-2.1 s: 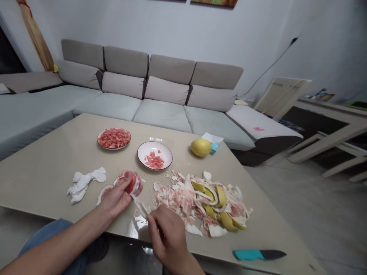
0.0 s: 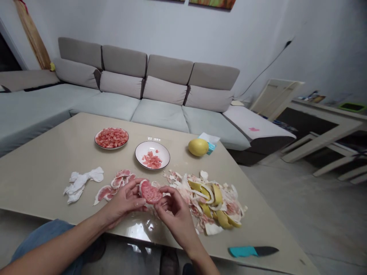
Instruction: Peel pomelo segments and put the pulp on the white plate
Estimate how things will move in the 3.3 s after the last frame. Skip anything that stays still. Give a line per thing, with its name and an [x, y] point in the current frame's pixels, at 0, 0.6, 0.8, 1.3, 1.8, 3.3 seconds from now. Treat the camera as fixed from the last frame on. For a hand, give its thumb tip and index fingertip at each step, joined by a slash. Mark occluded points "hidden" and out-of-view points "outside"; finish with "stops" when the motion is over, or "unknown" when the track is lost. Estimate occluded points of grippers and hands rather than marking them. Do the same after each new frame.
pink pomelo segment: [151, 192] [149, 198] [148, 201] [151, 205] [144, 202] [143, 207]
left hand: [147, 199]/[148, 181] [147, 201]/[150, 188] [144, 201]/[153, 186] [149, 201]/[154, 188] [153, 211]/[156, 195] [146, 211]/[154, 192]
right hand: [156, 203]/[159, 192] [157, 203]/[155, 200] [157, 203]/[155, 200] [158, 201]/[154, 209] [151, 205]/[147, 211] [151, 206]/[147, 207]

